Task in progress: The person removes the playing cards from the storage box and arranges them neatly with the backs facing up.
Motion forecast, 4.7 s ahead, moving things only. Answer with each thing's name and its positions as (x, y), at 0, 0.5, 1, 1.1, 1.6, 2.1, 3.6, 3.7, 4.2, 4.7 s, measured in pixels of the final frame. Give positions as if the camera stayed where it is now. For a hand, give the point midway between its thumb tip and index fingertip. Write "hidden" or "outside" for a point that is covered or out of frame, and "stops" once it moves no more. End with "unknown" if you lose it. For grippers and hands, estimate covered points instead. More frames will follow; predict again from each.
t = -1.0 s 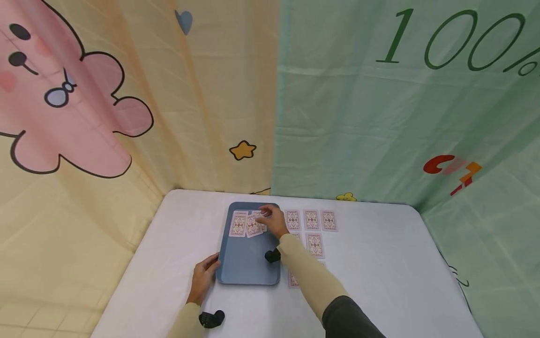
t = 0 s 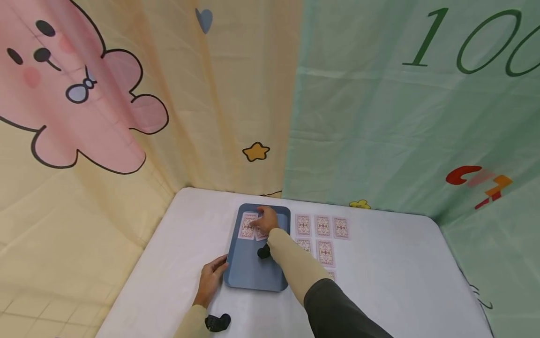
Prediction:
red-backed playing card: (247, 227) (247, 228) (246, 230) (247, 231) (247, 230) (253, 235) (314, 245) (320, 246) (340, 253) (346, 255)
right hand: (251, 218) (248, 224) (246, 226) (246, 226) (247, 224) (253, 226) (316, 234) (321, 235) (342, 241) (347, 246)

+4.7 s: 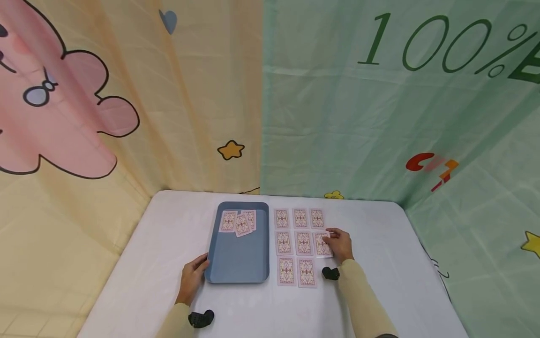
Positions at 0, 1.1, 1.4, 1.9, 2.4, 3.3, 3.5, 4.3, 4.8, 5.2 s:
right hand: (324, 235) (325, 235) (316, 234) (292, 227) (262, 220) (232, 214) (230, 214) (226, 219) (226, 216) (233, 214)

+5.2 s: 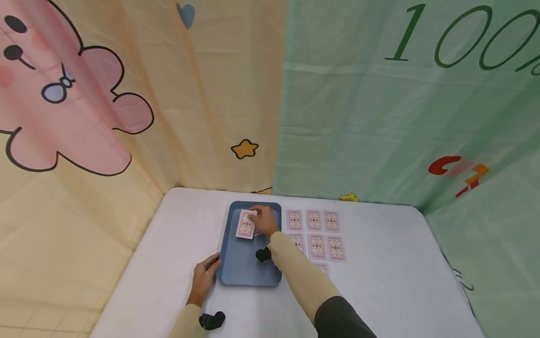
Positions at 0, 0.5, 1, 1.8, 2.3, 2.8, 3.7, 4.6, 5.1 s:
red-backed playing card: (246, 224) (279, 230) (311, 238) (337, 263) (342, 275) stops
right hand: (245, 214) (279, 219) (311, 226) (337, 251) (342, 263) (341, 270) (344, 270) (320, 246) (302, 231)

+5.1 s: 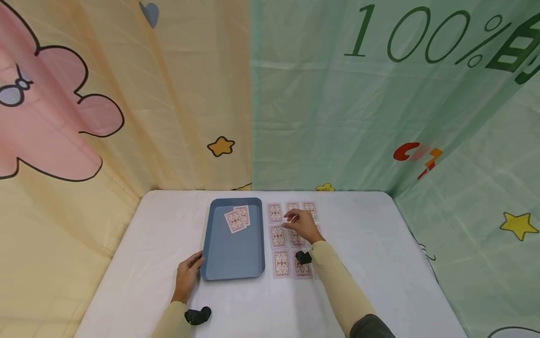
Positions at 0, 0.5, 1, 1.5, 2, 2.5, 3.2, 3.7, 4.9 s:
red-backed playing card: (235, 221) (235, 221) (235, 221) (235, 221) (235, 221) (235, 222) (236, 224) (236, 224) (249, 220)
right hand: (282, 222) (263, 215) (251, 212) (240, 210) (232, 214) (231, 217) (231, 219) (232, 221) (248, 211)

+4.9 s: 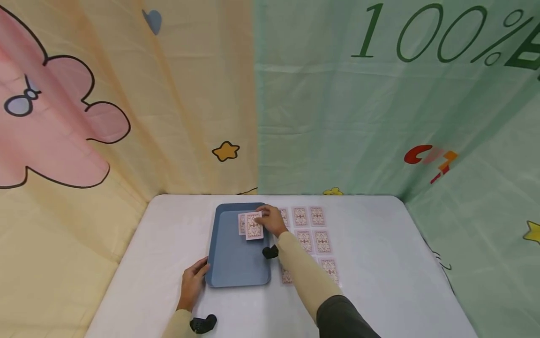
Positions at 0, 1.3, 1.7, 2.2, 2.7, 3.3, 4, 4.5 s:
red-backed playing card: (254, 225) (302, 217) (315, 212) (330, 214) (337, 216) stops
right hand: (253, 216) (301, 206) (316, 202) (332, 203) (338, 208) (340, 208) (341, 208) (320, 205)

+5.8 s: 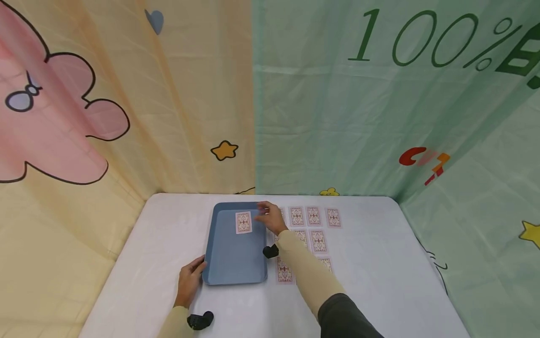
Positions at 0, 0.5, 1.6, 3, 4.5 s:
red-backed playing card: (244, 223) (244, 223) (240, 227) (246, 233) (310, 234)
right hand: (254, 212) (244, 215) (238, 225) (243, 225) (310, 222)

